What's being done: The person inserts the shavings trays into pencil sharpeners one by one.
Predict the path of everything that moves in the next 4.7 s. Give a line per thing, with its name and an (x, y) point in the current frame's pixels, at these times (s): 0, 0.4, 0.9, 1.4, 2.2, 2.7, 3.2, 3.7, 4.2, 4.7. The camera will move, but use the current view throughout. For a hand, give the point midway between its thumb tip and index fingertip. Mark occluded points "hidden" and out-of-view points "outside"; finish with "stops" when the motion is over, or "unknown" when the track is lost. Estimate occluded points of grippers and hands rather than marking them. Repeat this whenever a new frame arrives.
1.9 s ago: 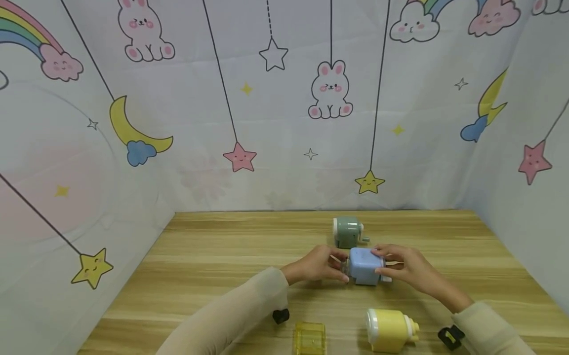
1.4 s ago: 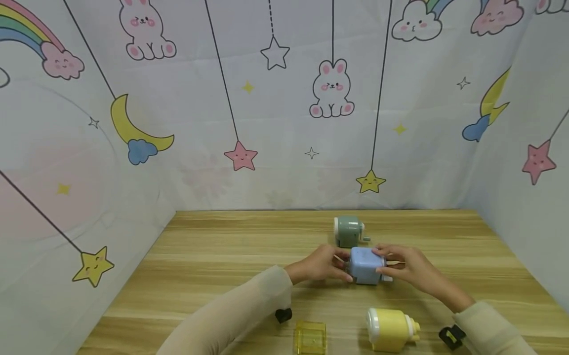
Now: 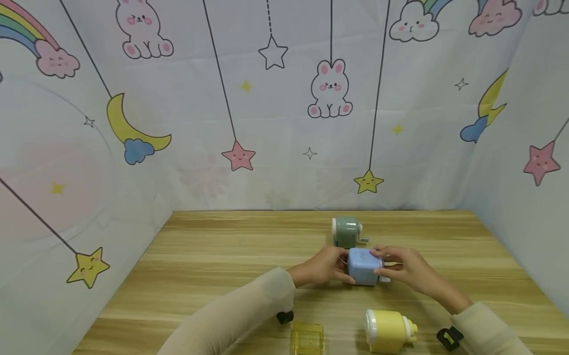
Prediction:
transparent yellow shavings tray: (307, 338) (307, 338) (307, 338) (307, 338) (307, 338) (307, 340) (307, 339) (315, 337) (322, 336) (329, 335)
left hand: (348, 268) (348, 268) (340, 265) (323, 271) (297, 320) (293, 335) (291, 336) (298, 335) (304, 333) (312, 333)
right hand: (367, 260) (367, 261) (368, 257) (378, 255) (386, 314) (382, 322) stops

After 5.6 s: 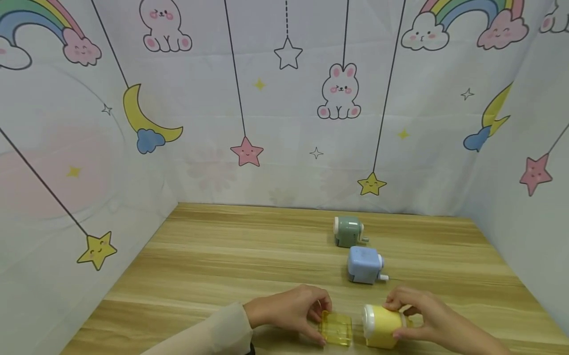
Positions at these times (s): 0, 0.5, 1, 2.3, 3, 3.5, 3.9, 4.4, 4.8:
transparent yellow shavings tray: (337, 328) (345, 329) (351, 328) (353, 326) (355, 327) stops
left hand: (321, 324) (329, 324) (335, 323) (338, 321) (342, 321) (343, 322) (345, 322) stops

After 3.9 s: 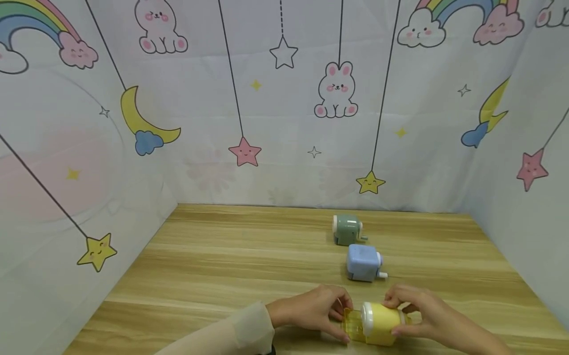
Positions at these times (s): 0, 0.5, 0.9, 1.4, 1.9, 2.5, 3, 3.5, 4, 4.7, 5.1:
left hand: (344, 320) (346, 321) (347, 322) (349, 321) (349, 320) (350, 321) (351, 320) stops

